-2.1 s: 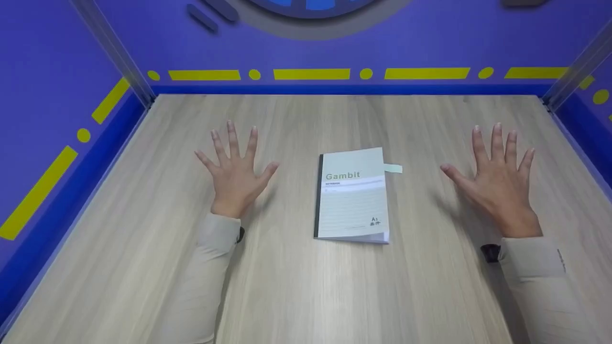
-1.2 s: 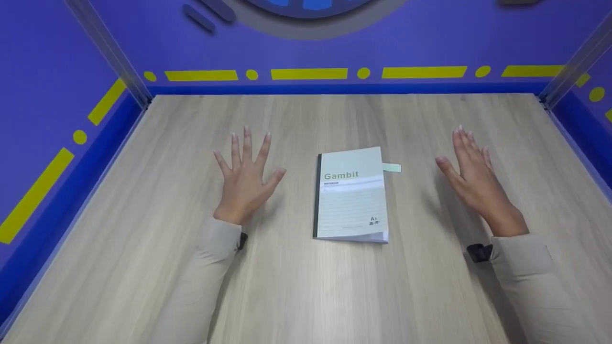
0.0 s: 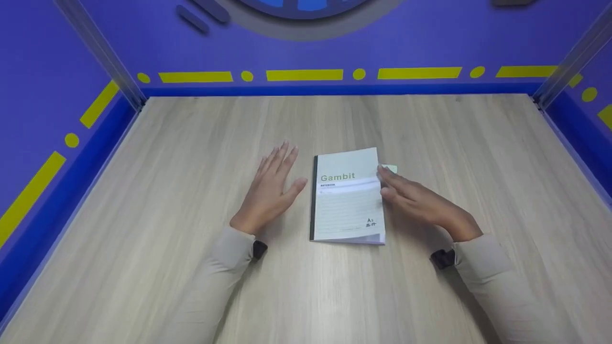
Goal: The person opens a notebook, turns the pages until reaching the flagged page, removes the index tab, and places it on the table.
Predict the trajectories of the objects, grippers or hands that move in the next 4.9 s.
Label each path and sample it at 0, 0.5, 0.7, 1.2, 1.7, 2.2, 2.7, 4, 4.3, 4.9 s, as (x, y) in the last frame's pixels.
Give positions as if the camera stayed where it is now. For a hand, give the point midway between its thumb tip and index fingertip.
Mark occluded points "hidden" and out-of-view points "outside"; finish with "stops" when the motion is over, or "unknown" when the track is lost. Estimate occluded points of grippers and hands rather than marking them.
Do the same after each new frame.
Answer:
Gambit notebook: (347, 196) (346, 194) (345, 193) (344, 193) (343, 195) (341, 194) (330, 192) (317, 192) (324, 192) (341, 194)
left hand: (304, 167) (309, 167) (310, 167) (318, 158) (328, 163) (317, 169) (293, 171) (266, 178) (270, 181) (294, 206)
right hand: (385, 183) (377, 182) (370, 179) (350, 170) (332, 176) (325, 184) (332, 186) (364, 211) (371, 209) (386, 207)

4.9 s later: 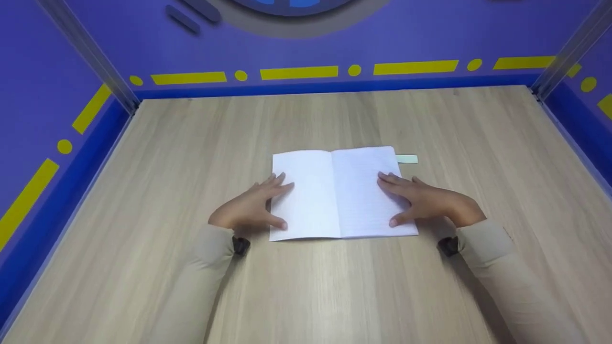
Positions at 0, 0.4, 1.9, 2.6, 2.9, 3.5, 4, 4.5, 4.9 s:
right hand: (385, 205) (395, 208) (402, 209) (403, 212) (403, 212) (399, 208) unknown

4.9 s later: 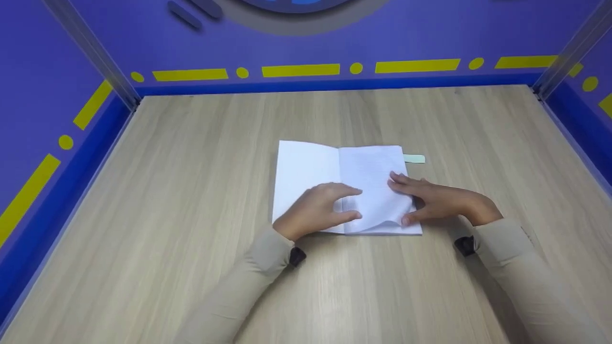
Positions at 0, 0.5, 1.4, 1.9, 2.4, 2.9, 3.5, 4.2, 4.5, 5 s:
left hand: (363, 207) (384, 218) (390, 220) (389, 218) (385, 204) (360, 174) (325, 165) (300, 175) (292, 178) (286, 182)

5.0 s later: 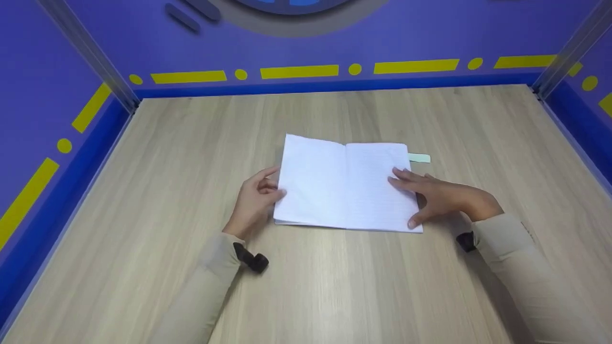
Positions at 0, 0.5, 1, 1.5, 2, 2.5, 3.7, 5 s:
left hand: (285, 184) (284, 190) (285, 191) (285, 191) (285, 191) (284, 190) (378, 213) (392, 213)

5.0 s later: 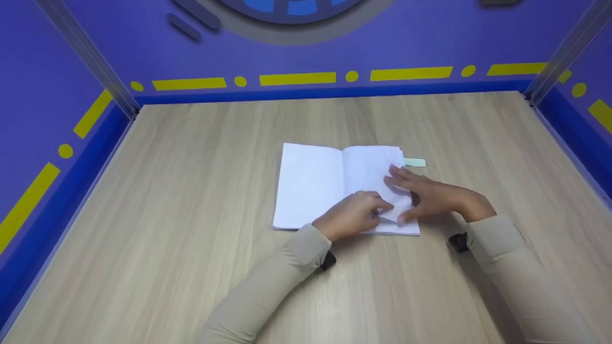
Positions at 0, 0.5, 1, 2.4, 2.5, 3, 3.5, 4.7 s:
left hand: (388, 216) (383, 206) (363, 179) (299, 179) (296, 181) (286, 188) (282, 193) (284, 201)
right hand: (395, 202) (403, 185) (407, 182) (399, 204) (399, 205) (395, 201) (394, 200) unknown

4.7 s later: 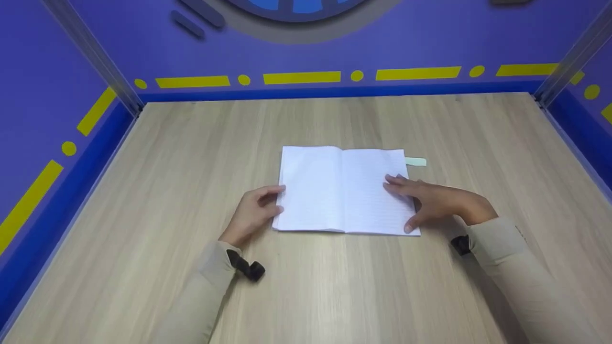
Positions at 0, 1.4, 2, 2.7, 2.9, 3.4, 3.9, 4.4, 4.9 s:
left hand: (286, 202) (286, 202) (285, 198) (324, 195) (346, 202) (379, 209) (386, 215) stops

